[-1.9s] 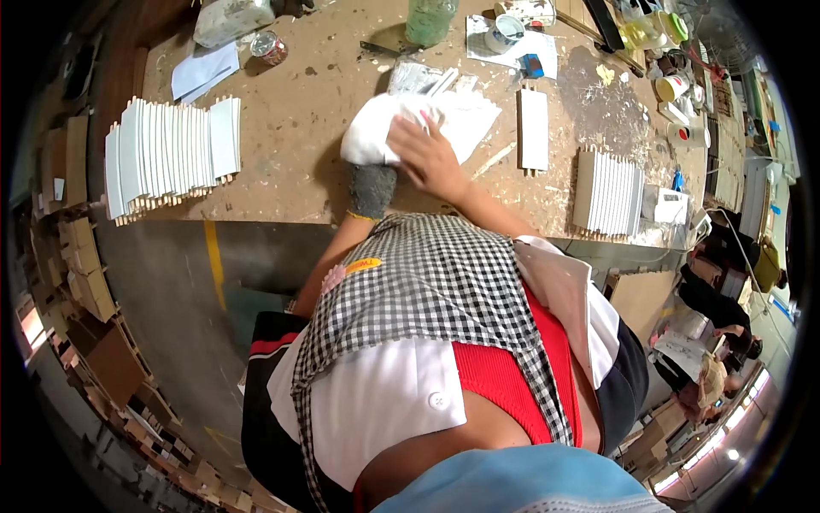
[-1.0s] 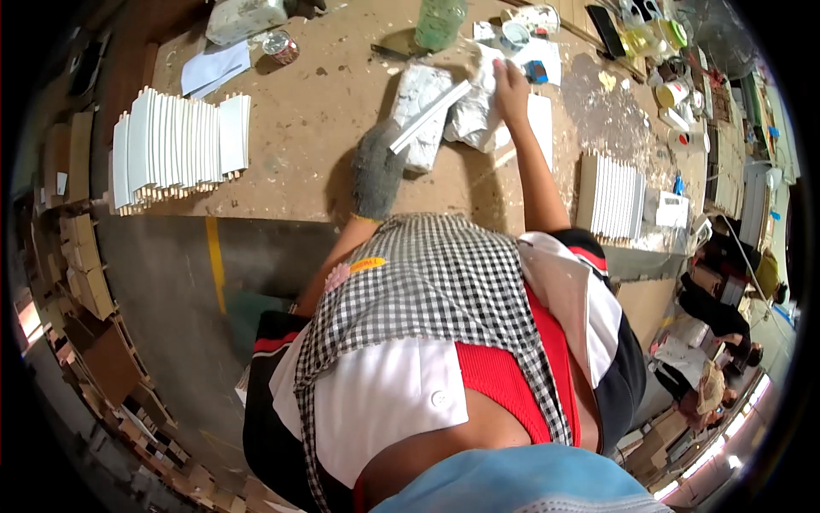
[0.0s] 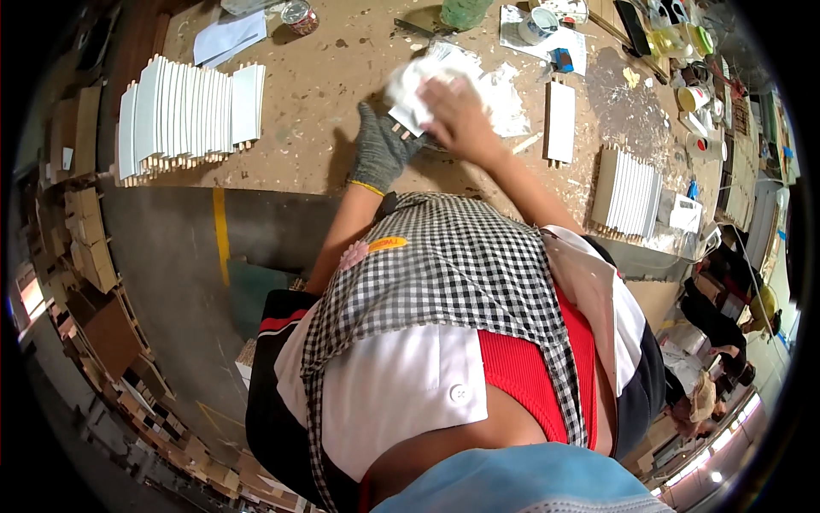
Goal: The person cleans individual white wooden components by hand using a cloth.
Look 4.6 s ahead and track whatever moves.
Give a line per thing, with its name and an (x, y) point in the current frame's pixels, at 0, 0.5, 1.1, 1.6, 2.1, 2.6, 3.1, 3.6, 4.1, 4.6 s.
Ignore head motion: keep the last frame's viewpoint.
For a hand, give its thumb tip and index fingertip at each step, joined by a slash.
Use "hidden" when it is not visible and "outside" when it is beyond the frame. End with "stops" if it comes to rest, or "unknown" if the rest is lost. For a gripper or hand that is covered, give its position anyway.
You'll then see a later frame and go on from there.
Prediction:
white cloth: (442, 87) (487, 101) (475, 120) (553, 202) (519, 187) (464, 170) (531, 175) (444, 92) (499, 105) (491, 92)
pair of white wooden slats: (413, 115) (426, 112) (425, 157) (242, 96) stops
pair of white wooden slats: (560, 122) (560, 122) (560, 122) (560, 122) (561, 121) (444, 78) (429, 67) (437, 99) stops
left hand: (360, 102)/(407, 97) (434, 127)/(417, 119) (404, 171)/(420, 165) (262, 110)/(227, 109) (271, 105)/(249, 102) (403, 107)/(392, 87) (454, 108)/(435, 83) (438, 139)/(406, 101) (440, 137)/(403, 95) (433, 134)/(397, 98)
right hand: (427, 120)/(423, 93) (433, 98)/(437, 97) (459, 94)/(460, 92) (548, 160)/(545, 174) (542, 148)/(564, 157) (443, 116)/(468, 109) (568, 161)/(562, 136) (436, 117)/(425, 99) (501, 65)/(501, 65) (507, 74)/(507, 57)

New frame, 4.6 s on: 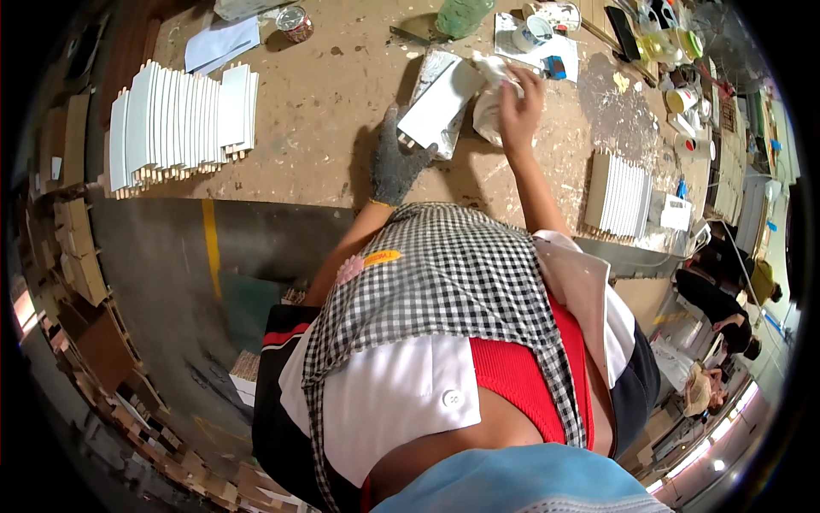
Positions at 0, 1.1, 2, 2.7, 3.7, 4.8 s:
white cloth: (492, 103) (475, 64) (489, 99) (546, 138) stops
small blue tool: (555, 67) (555, 67) (555, 67) (555, 67) (492, 56) (490, 49)
left hand: (431, 144)/(395, 107) (418, 116)/(426, 108) (420, 122)/(418, 107) (395, 137)/(413, 115) unknown
right hand: (506, 84)/(507, 67) (459, 99)/(453, 78) (489, 48)/(488, 46) (552, 97)/(553, 96) (500, 67)/(486, 48) (509, 61)/(484, 42)

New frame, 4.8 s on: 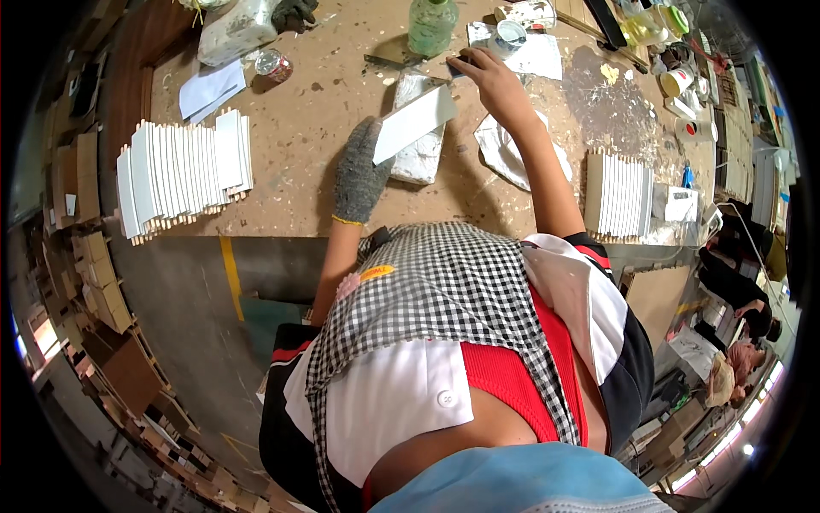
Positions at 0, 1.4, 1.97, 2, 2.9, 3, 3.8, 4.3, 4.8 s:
white cloth: (512, 153) (424, 107) (500, 185) (501, 189) (510, 198) (510, 198) (510, 198) (510, 198) (488, 188)
pair of white wooden slats: (414, 123) (409, 136) (231, 147) (234, 146) (237, 144) (232, 153) stops
small blue tool: (457, 65) (533, 68) stops
bunch of white wooden slats: hidden hidden hidden hidden (609, 185) (595, 165) (564, 168) (529, 161) (529, 161)
pair of white wooden slats: hidden hidden hidden hidden hidden hidden (522, 109) (440, 104) (424, 120)
left hand: (390, 155)/(377, 123) (421, 162)/(388, 125) (261, 160)/(231, 169) (254, 163)/(231, 174) (265, 151)/(249, 148) (262, 154)/(247, 151) (279, 145)/(263, 141) (307, 165)/(290, 163) (470, 185)/(468, 148)
right hand: (479, 74)/(450, 59) (433, 103)/(428, 84) (515, 170)/(518, 164) (508, 174)/(512, 166) (584, 197)/(603, 175) (567, 175)/(589, 154) (504, 131)/(537, 110) (435, 135)/(448, 89) (480, 172)/(489, 156)

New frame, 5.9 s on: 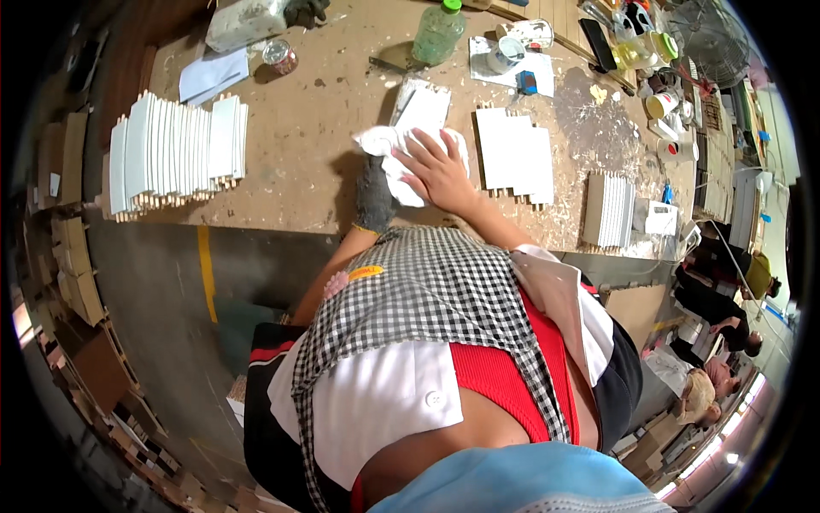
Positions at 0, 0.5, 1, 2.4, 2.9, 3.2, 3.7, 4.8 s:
white cloth: (407, 160) (466, 4) (509, 19) (441, 95) (439, 111) (448, 102) (413, 149) (393, 133)
pair of white wooden slats: (422, 122) (421, 131) (419, 134) (415, 134) (406, 135) (417, 131) (425, 114) (417, 114)
green plastic bottle: (438, 33) (452, 38) (446, 17) (451, 40) stops
left hand: (405, 169)/(394, 144) (424, 172)/(393, 133) (422, 172)/(390, 136) (418, 163)/(397, 131) (414, 164)/(388, 134) (426, 163)/(402, 132) (415, 161)/(399, 133) (374, 160)/(381, 152)
right hand: (408, 174)/(396, 153) (453, 13)/outside (526, 9)/(526, 12) (430, 113)/(435, 88) (421, 135)/(420, 114) (446, 107)/(449, 86) (400, 174)/(398, 148) (399, 151)/(390, 129)

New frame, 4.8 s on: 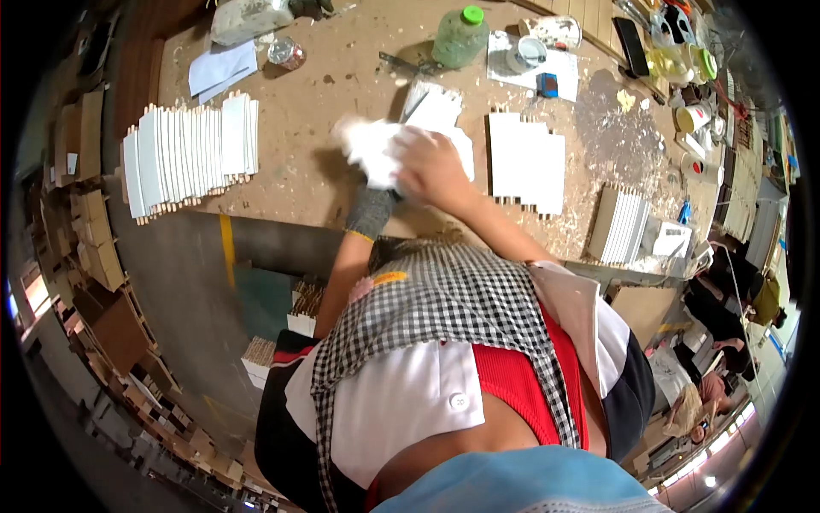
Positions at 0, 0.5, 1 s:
white cloth: (397, 151) (439, 118) (475, 166)
pair of white wooden slats: (430, 115) (418, 147) (420, 140)
left hand: (384, 161)/(393, 151) (404, 152)/(413, 148) (364, 140)/(406, 143)
right hand: (405, 163)/(397, 140) (438, 110)/(443, 88) (493, 150)/(484, 151)

